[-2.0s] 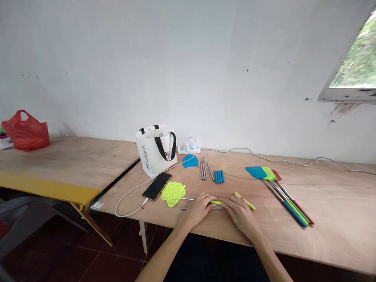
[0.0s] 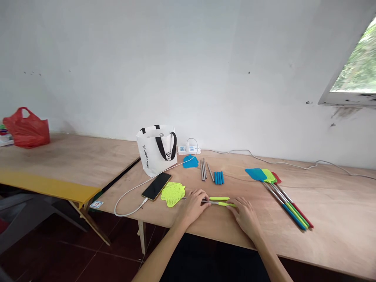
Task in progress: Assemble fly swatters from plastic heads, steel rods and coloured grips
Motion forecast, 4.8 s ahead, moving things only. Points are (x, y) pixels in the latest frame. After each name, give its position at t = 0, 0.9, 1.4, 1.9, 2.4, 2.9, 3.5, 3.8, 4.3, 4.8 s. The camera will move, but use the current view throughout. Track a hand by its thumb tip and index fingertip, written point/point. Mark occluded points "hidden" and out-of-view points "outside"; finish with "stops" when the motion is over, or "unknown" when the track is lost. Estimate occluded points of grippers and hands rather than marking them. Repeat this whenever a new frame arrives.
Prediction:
steel telescopic rod: (197, 198) (204, 193) (207, 192) (207, 188) (206, 193) stops
lime green grip: (220, 198) (226, 197) (228, 194) (225, 196) stops
left hand: (211, 203)/(210, 203) (207, 199)/(212, 198) (205, 198)/(213, 197) (205, 198)/(210, 197) (205, 198)/(210, 196) (206, 199)/(210, 199) (208, 201)/(212, 203) stops
right hand: (229, 204)/(226, 205) (231, 204)/(222, 198) (231, 203)/(224, 195) (234, 204)/(225, 195) (237, 204)/(228, 199) (229, 204)/(224, 207) stops

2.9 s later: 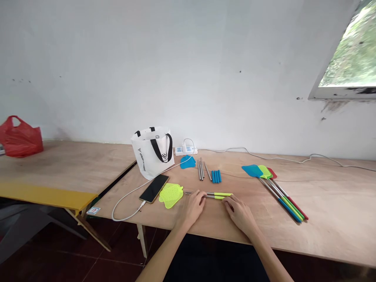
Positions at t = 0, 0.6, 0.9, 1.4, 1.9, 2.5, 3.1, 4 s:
steel telescopic rod: (201, 197) (201, 197) (201, 197) (201, 197) (200, 197) (201, 197) (200, 200) (209, 189)
lime green swatter head: (171, 196) (171, 196) (171, 196) (171, 196) (171, 196) (171, 196) (173, 195) (180, 183)
left hand: (204, 199)/(208, 198) (206, 200)/(210, 202) (206, 201)/(210, 202) (206, 201)/(210, 202) (206, 201)/(210, 201) (209, 201)/(209, 204) (175, 194)/(173, 187) (182, 180)/(179, 179)
right hand: (227, 202)/(222, 205) (227, 202)/(222, 205) (226, 202)/(222, 205) (226, 202)/(223, 205) (226, 202)/(223, 205) (228, 203)/(222, 204) (226, 204)/(217, 199) (229, 200)/(222, 195)

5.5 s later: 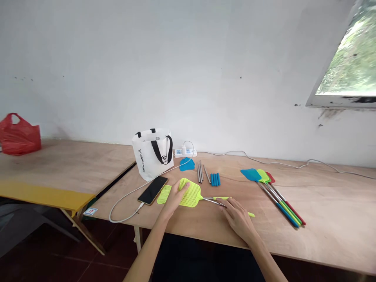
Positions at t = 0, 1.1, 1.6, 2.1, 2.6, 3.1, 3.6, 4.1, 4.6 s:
steel telescopic rod: (217, 203) (231, 209) (231, 208) (229, 209) (205, 204) (209, 206) stops
lime green grip: (245, 212) (255, 217) (262, 218) (257, 219) (227, 204) (231, 207) stops
lime green swatter head: (189, 193) (202, 202) (200, 199) (197, 196) (178, 204) (181, 206) stops
lime green swatter head: (167, 194) (167, 194) (167, 194) (167, 194) (167, 194) (172, 194) (177, 191) stops
left hand: (190, 183)/(189, 186) (204, 204)/(202, 203) (202, 190)/(198, 190) (198, 190)/(193, 180) (179, 197)/(175, 193) (176, 195)/(171, 190) (176, 191)/(176, 187) (179, 191)/(173, 184) (182, 189)/(172, 187)
right hand: (223, 208)/(215, 199) (224, 208)/(219, 209) (225, 208)/(221, 211) (219, 207)/(213, 204) (225, 206)/(222, 204) (224, 206)/(219, 198) (229, 202)/(230, 205) (232, 203)/(228, 204) (234, 203)/(226, 198)

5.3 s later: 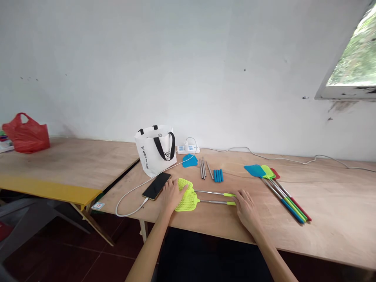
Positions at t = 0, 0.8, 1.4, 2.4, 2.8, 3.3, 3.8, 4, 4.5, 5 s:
lime green swatter head: (183, 187) (186, 182) (186, 181) (182, 174) stops
left hand: (186, 185)/(177, 181) (187, 182)/(184, 178) (189, 190)/(187, 180) (179, 181)/(188, 175) (180, 180)/(189, 175) (184, 180)/(173, 165) (178, 175)/(177, 167) stops
right hand: (235, 198)/(228, 194) (237, 196)/(231, 191) (236, 197)/(230, 191) (231, 198)/(227, 197) (231, 198)/(230, 202) (232, 198)/(230, 200) (236, 196)/(231, 193) (236, 196)/(232, 192) stops

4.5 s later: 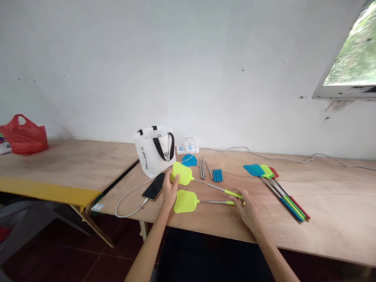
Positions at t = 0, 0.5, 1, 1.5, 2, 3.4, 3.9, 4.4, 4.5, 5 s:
steel telescopic rod: (210, 185) (212, 185) (213, 186) (213, 187) (214, 186) (232, 202) (229, 197) (212, 193) stops
lime green grip: (233, 194) (235, 193) (236, 194) (235, 195) (235, 196) (262, 213) (257, 206) (233, 196) stops
lime green swatter head: (182, 174) (183, 175) (184, 176) (184, 176) (186, 176) (205, 189) (202, 187) (187, 189) (187, 189) (189, 187)
left hand: (178, 175)/(175, 168) (180, 176)/(177, 169) (182, 177)/(179, 169) (182, 177)/(179, 170) (187, 179)/(181, 170) (200, 190)/(198, 185) (197, 186)/(193, 192) (184, 190)/(178, 196) (185, 189)/(178, 195) (185, 185)/(180, 192)
right hand: (233, 196)/(232, 193) (237, 194)/(234, 193) (236, 195)/(232, 193) (234, 196)/(232, 196) (232, 197)/(230, 195) (229, 201)/(226, 201) (227, 199)/(225, 194) (228, 198)/(227, 195) (225, 201)/(224, 198) (227, 201)/(223, 199)

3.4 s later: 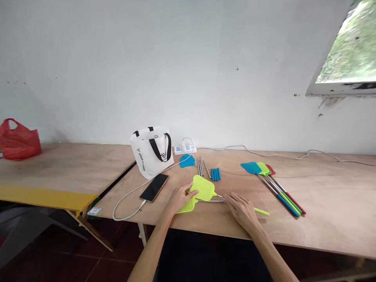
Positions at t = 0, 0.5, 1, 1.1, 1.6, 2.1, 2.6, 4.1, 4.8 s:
steel telescopic rod: (230, 201) (227, 196) (210, 193) stops
lime green grip: (258, 211) (253, 203) (230, 195) (231, 194) (231, 193) (229, 192) (231, 196) stops
lime green swatter head: (203, 189) (200, 187) (185, 189) (185, 189) (187, 187) stops
left hand: (197, 190)/(196, 185) (195, 186)/(191, 192) (182, 190)/(176, 197) (183, 189)/(176, 196) (182, 186)/(178, 192) (181, 185)/(177, 188) (177, 185)/(177, 186) (176, 187)/(182, 185) (178, 187)/(180, 183)
right hand: (227, 200)/(224, 200) (225, 197)/(222, 193) (226, 197)/(225, 194) (223, 200)/(222, 196) (225, 199)/(221, 198) (222, 202)/(218, 200) (245, 194)/(240, 192) (247, 198)/(243, 198) (247, 197)/(243, 198)

